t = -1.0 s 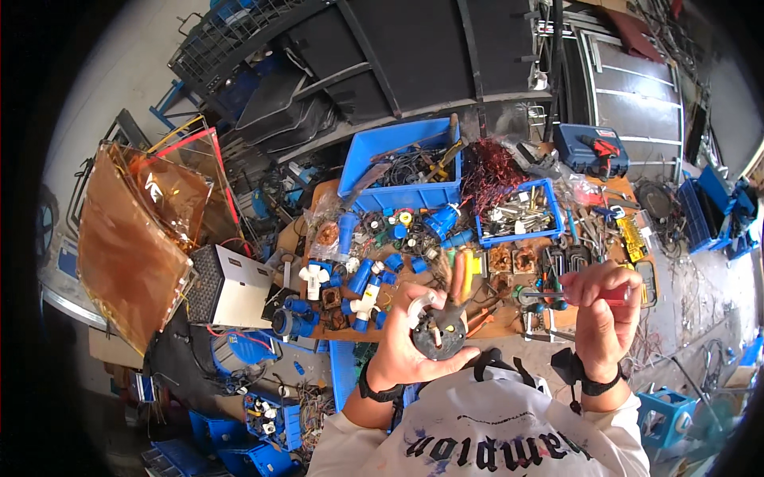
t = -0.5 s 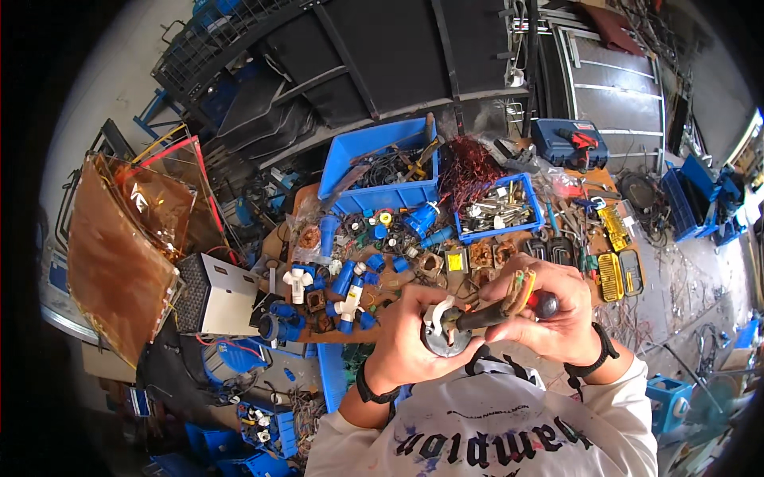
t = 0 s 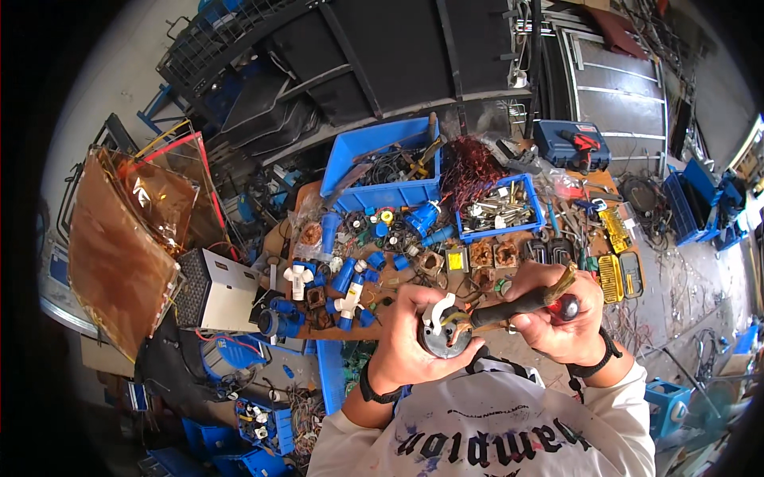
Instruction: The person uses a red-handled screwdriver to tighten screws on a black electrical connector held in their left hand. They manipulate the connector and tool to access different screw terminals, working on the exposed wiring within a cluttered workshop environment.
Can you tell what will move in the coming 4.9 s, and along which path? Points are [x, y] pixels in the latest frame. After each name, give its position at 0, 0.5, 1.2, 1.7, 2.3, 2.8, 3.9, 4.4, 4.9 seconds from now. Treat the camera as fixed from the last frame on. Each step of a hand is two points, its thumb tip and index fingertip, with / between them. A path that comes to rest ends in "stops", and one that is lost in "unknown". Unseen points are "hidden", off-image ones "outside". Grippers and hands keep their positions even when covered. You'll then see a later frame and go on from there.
black electrical connector with cable stub: [446, 330] [456, 330] [464, 321] [465, 318] [447, 293] [429, 294] [428, 313] [425, 328] [429, 329]
red-handled screwdriver: [563, 308] [568, 296] [557, 251] [548, 242] [510, 220] [484, 215] [487, 190] [499, 207] [504, 207]
left hand: [481, 345]/[442, 300] [491, 349]/[452, 295] [491, 345]/[463, 286] [491, 339]/[473, 299] [464, 312]/[465, 294] [447, 308]/[453, 295] [442, 321]/[458, 308] [442, 329]/[455, 320] [448, 335]/[460, 319]
right hand: [506, 322]/[515, 302] [517, 309]/[520, 283] [526, 254]/[518, 247] [520, 239]/[515, 238] [480, 217]/[484, 227] [445, 217]/[454, 223] [434, 194]/[465, 204] [440, 214]/[466, 226] [445, 213]/[465, 222]

